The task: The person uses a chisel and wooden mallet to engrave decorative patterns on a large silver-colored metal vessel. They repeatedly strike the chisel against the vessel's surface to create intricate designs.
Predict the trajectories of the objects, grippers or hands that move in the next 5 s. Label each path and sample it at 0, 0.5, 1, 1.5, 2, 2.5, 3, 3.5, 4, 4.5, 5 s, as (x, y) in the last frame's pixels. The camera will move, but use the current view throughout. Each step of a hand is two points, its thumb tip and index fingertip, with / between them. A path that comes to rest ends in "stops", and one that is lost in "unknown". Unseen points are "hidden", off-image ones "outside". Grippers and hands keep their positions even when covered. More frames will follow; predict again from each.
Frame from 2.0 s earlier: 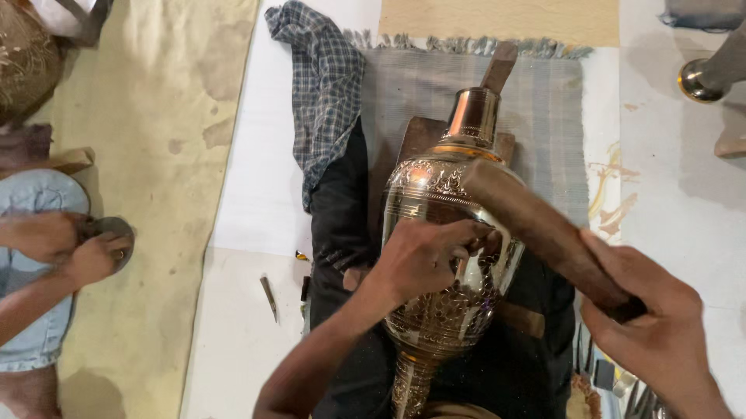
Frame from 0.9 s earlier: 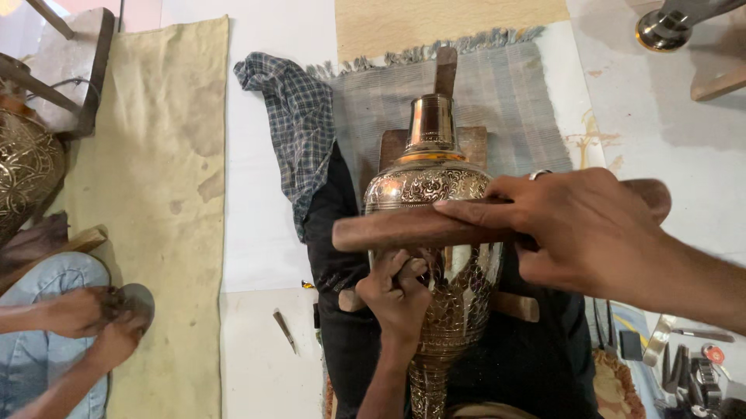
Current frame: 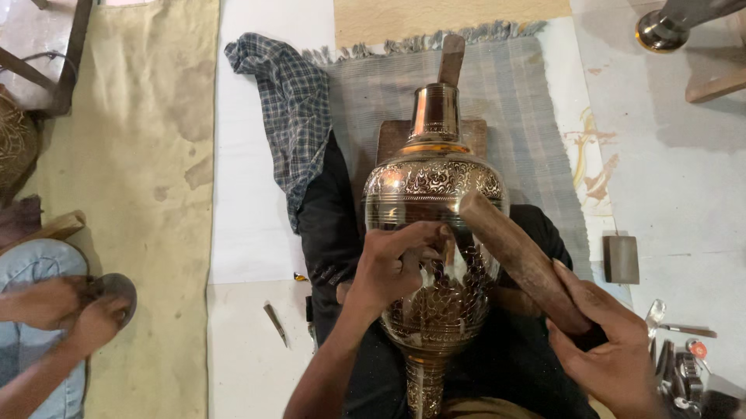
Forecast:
wooden stick mallet: (532, 272) (504, 231) (513, 212) (429, 188) (459, 215) (494, 233) (578, 290) (486, 232) (501, 261) (529, 300) (605, 350)
small metal engraving chisel: (444, 242) (430, 248) (418, 254) (415, 247) (422, 251) (422, 265) (433, 255) (445, 262) (462, 268) (478, 274) (491, 293)
left hand: (421, 248)/(445, 228) (416, 246)/(444, 223) (411, 253)/(416, 236) (411, 254)/(405, 232) (414, 257)/(419, 239) (419, 256)/(424, 240) (434, 264)/(432, 241) (427, 267)/(438, 249) (438, 265)/(457, 259) (446, 275)/(494, 265) (441, 281)/(507, 286)
right hand: (552, 324)/(560, 262) (552, 273)/(528, 208) (570, 240)/(487, 187) (512, 232)/(443, 166) (491, 237)/(406, 178) (539, 257)/(466, 207) (567, 350)/(580, 312) (564, 297)/(531, 214) (565, 305)/(536, 233) (558, 369)/(579, 308) (544, 382)/(576, 349)

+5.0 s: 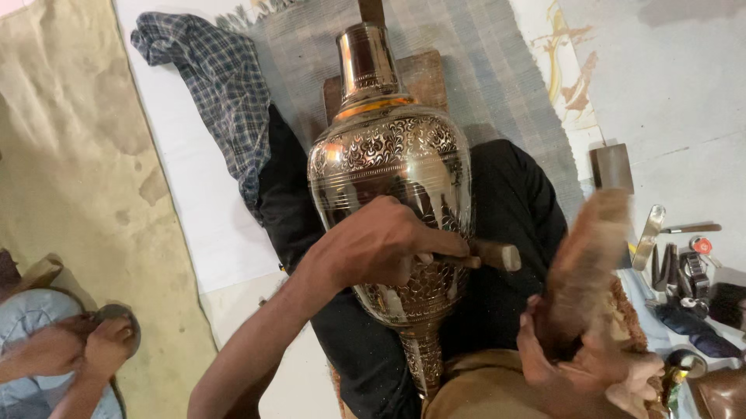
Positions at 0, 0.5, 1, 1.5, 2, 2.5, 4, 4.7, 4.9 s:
wooden stick mallet: (580, 277) (510, 257) (517, 257) (555, 278) (490, 230) (466, 212) (484, 221) (512, 264) (536, 270)
small metal engraving chisel: (452, 256) (445, 254) (452, 242) (451, 254) (426, 231) (400, 231) (422, 232) (449, 240) (452, 245)
left hand: (399, 256)/(467, 245) (391, 262)/(447, 253) (412, 247)/(464, 230) (410, 252)/(464, 248) (388, 250)/(430, 221) (376, 232)/(391, 214) (401, 249)/(436, 210) (405, 242)/(464, 230) (400, 245)/(459, 234)
right hand: (526, 321)/(552, 282) (527, 314)/(547, 270) (514, 319)/(541, 259) (525, 316)/(556, 273) (537, 287)/(539, 218) (528, 266)/(510, 194) (535, 277)/(532, 209) (519, 329)/(540, 271) (533, 321)/(556, 270)

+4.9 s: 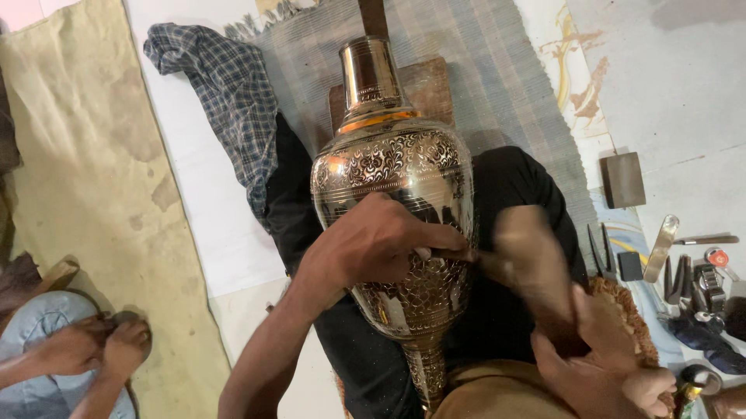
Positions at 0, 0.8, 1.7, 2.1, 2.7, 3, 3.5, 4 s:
wooden stick mallet: (541, 277) (453, 214) (420, 214) (418, 209) (425, 203) (486, 214) (530, 258) (540, 208)
small metal engraving chisel: (452, 253) (402, 240) (372, 243) (381, 240) (396, 237) (416, 229) (437, 238) (426, 233)
left hand: (401, 252)/(459, 242) (382, 253)/(399, 233) (372, 251)/(355, 230) (376, 250)/(357, 235) (387, 234)/(398, 221) (387, 240)/(419, 216) (400, 230)/(454, 231) (387, 232)/(436, 214)
right hand: (539, 329)/(562, 277) (527, 260)/(480, 194) (488, 251)/(414, 185) (497, 232)/(361, 199) (524, 241)/(459, 166) (552, 267)/(531, 196) (540, 323)/(561, 265) (547, 274)/(555, 211)

